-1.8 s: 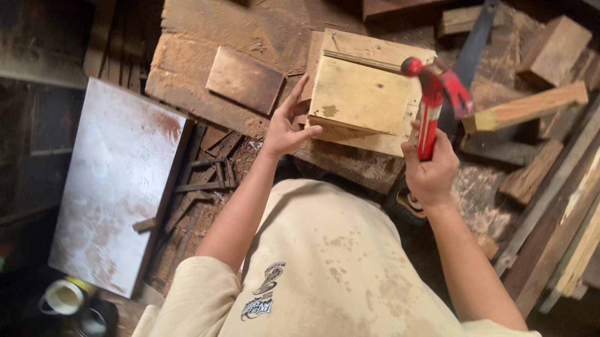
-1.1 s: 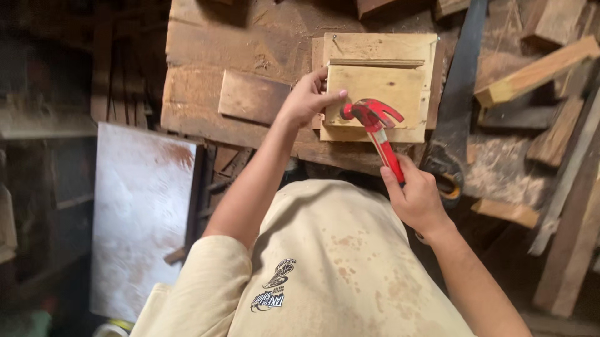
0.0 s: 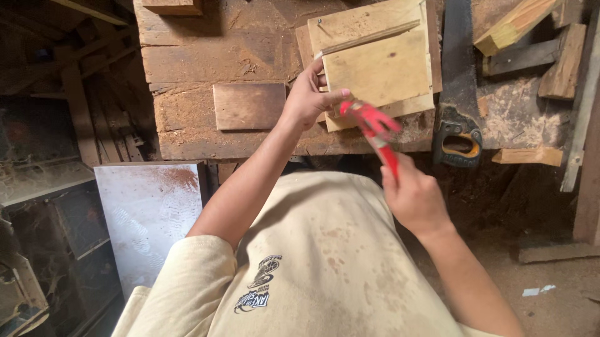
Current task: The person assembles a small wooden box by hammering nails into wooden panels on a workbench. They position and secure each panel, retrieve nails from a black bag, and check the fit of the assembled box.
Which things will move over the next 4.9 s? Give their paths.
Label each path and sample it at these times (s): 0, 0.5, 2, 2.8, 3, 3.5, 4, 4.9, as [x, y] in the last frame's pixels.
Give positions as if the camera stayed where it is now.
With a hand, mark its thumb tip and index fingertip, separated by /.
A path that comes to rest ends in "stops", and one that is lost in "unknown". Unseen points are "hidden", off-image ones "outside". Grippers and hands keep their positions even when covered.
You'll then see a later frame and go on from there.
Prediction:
red claw hammer: [379, 143] [456, 170] [469, 80] [448, 78] [411, 107] [445, 114] [396, 119] [485, 66]
small plywood box: [377, 70] [381, 69] [380, 56] [377, 55] [378, 57] [378, 59] [383, 57] [395, 39]
left hand: [349, 93]/[341, 57] [349, 92]/[338, 57] [351, 115]/[323, 59] [346, 109]/[338, 91] [345, 108]/[340, 97] [344, 108]/[342, 100] [344, 108]/[343, 100] [294, 69]/[290, 66]
right hand: [388, 173]/[391, 157] [425, 177]/[435, 155] [432, 110]/[449, 97] [435, 106]/[441, 93] [428, 130]/[427, 116] [424, 131]/[423, 111] [410, 138]/[413, 122] [462, 101]/[467, 102]

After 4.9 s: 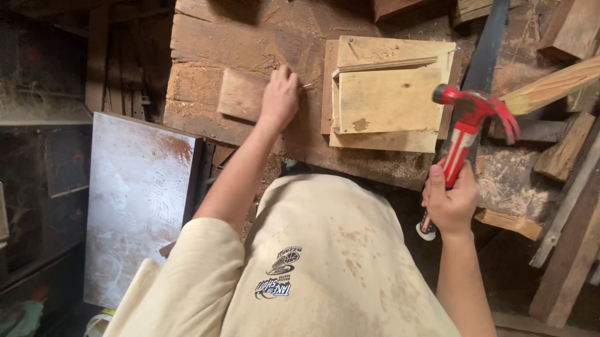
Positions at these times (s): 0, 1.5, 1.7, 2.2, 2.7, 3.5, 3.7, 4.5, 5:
red claw hammer: [461, 142] [420, 153] [448, 148] [446, 111] [455, 118] [499, 101] [466, 92] [461, 91] [447, 56]
small plywood box: [389, 97] [389, 97] [389, 97] [388, 103] [402, 96] [422, 69] [401, 73] [398, 78] [408, 77]
small metal nail: [302, 87] [218, 22] [263, 50] [317, 82] [327, 62] hidden hidden hidden hidden
left hand: [296, 87]/[294, 84] [220, 27]/[221, 25] [266, 59]/[273, 59] [320, 87]/[323, 88] [334, 56]/[338, 58] [360, 20]/[361, 19] [346, 55]/[348, 50] [346, 61]/[341, 38] [414, 101]/[414, 101]
right hand: [435, 167]/[440, 169] [393, 172]/[408, 172] [406, 162]/[428, 157] [412, 131]/[426, 126] [415, 133]/[432, 130] [459, 103]/[466, 101] [418, 117]/[436, 114] [414, 125]/[439, 104] [420, 90]/[430, 59]

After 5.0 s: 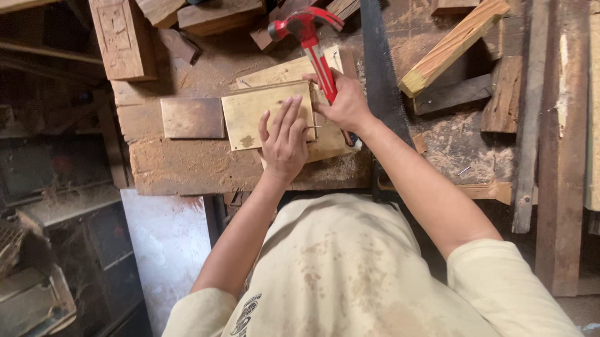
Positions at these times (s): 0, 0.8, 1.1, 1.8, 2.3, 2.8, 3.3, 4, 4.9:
red claw hammer: [321, 67] [329, 94] [306, 113] [321, 111] [326, 108] [333, 109] [344, 110] stops
small plywood box: [268, 115] [260, 123] [252, 125] [260, 118] [259, 122] [257, 116] [266, 114] [271, 111] [270, 112]
small metal nail: hidden hidden hidden hidden [292, 137] [289, 136] [303, 131] [303, 135] [307, 142]
left hand: [302, 124]/[302, 124] [276, 104]/[275, 89] [278, 86]/[278, 79] [266, 82]/[268, 79] [288, 141]/[289, 136] [285, 134]/[289, 130] [295, 137]/[303, 127] [301, 137]/[303, 126] [303, 140]/[303, 134]
right hand: [312, 106]/[307, 76] [308, 151]/[317, 96] [293, 153]/[301, 117] [293, 153]/[309, 126] [297, 148]/[311, 121] [297, 153]/[314, 125] [305, 146]/[323, 127] stops

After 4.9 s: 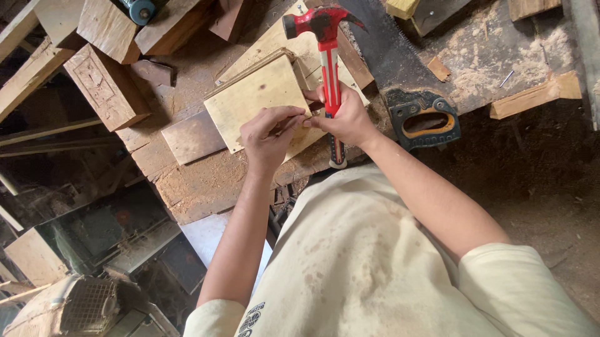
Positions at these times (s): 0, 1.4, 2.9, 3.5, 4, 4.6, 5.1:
red claw hammer: [330, 73] [358, 137] [364, 158] [354, 146] [363, 154] [360, 155] [355, 141]
small plywood box: [258, 100] [252, 113] [248, 112] [247, 112] [250, 116] [252, 109] [252, 111]
left hand: [301, 116]/[297, 109] [306, 123]/[300, 119] [301, 128]/[299, 122] [304, 122]/[300, 118] [304, 132]/[297, 114] [311, 120]/[304, 115] [310, 119]/[304, 115]
right hand: [304, 125]/[319, 99] [368, 163]/[377, 157] [362, 181]/[375, 169] [361, 168]/[371, 158] [365, 177]/[375, 163] [359, 177]/[370, 166] [359, 170]/[373, 160]

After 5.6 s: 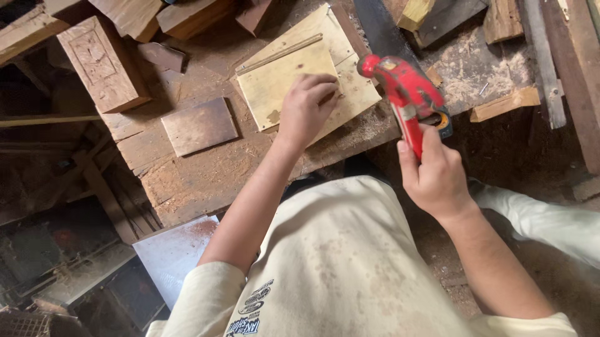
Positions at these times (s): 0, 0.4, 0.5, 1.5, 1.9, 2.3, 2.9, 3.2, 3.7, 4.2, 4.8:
red claw hammer: [406, 114] [397, 115] [406, 117] [397, 122] [399, 115] [406, 111] [384, 123] [438, 116] [421, 86] [398, 47] [395, 61]
small plywood box: [288, 82] [292, 79] [293, 79] [296, 87] [296, 85] [296, 85] [299, 86] [299, 85] [301, 84] [319, 72] [303, 81]
left hand: [338, 100]/[338, 86] [338, 105]/[339, 83] [338, 103]/[339, 82] [332, 106]/[344, 88] [328, 105]/[343, 87] [334, 107]/[345, 87] [339, 105]/[341, 87] [341, 105]/[336, 84] [346, 106]/[337, 82] [279, 82]/[252, 62] [351, 112]/[322, 22]
right hand: [402, 144]/[412, 133] [404, 151]/[411, 139] [406, 151]/[413, 138] [407, 149]/[414, 136] [411, 145]/[422, 138] [407, 140]/[419, 131] [398, 144]/[408, 133] [413, 141]/[424, 135] [420, 116]/[430, 106] [398, 77]/[409, 66] [507, 75]/[521, 70]

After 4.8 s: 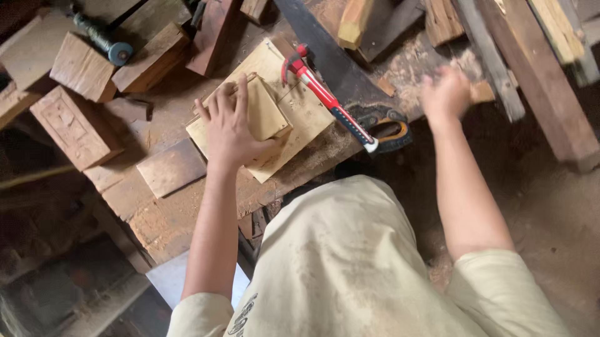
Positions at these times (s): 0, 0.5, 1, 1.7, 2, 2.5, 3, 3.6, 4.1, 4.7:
small plywood box: [240, 122] [244, 134] [262, 131] [267, 141] [261, 147] [260, 147] [252, 134] [239, 130] [244, 131] [261, 113]
left hand: [288, 141]/[242, 72] [271, 156]/[243, 99] [285, 147]/[285, 114] [237, 114]/[217, 118] [241, 115]/[223, 118] [247, 115]/[228, 115] [259, 120]/[199, 117] [276, 173]/[203, 147] [260, 166]/[224, 174] [271, 156]/[248, 152]
right hand: [421, 81]/[432, 75] [437, 57]/[439, 45] [260, 76]/[254, 81] [245, 101]/[234, 106] [244, 115]/[229, 111] [247, 115]/[229, 111] [263, 98]/[248, 94] [264, 117]/[264, 96] [271, 105]/[270, 105] [293, 103]/[288, 98]

